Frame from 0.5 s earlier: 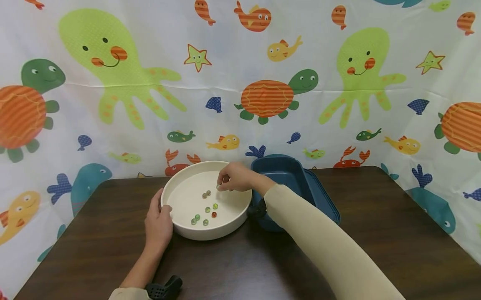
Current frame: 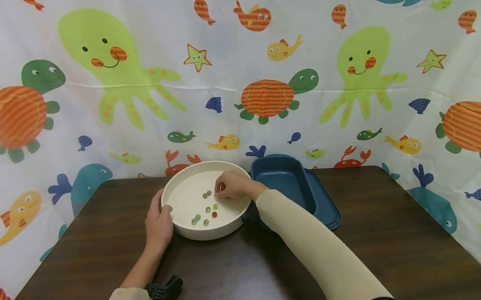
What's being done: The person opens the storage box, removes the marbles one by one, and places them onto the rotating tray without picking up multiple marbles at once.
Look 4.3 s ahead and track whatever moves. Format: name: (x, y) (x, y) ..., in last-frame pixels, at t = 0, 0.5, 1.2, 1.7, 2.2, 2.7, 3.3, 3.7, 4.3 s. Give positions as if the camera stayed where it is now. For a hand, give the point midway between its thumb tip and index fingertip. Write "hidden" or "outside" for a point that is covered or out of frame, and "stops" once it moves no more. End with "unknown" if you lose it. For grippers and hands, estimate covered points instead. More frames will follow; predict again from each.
yellow-green glass marble: (263, 212) (263, 212) (263, 212) (263, 212) (265, 218) (265, 209) (253, 191) (238, 183) (221, 183)
right hand: (204, 194) (204, 195) (243, 192) (251, 212) (249, 216) (249, 207) (237, 191) (222, 184) (207, 184)

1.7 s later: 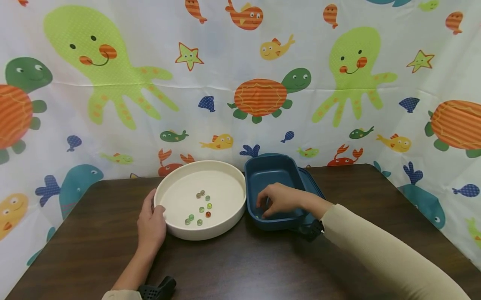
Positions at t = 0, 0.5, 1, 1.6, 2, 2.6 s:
yellow-green glass marble: (256, 217) (257, 217) (258, 208) (246, 190) (230, 182) (213, 183)
right hand: (245, 211) (243, 215) (242, 207) (231, 191) (215, 184) (200, 184)

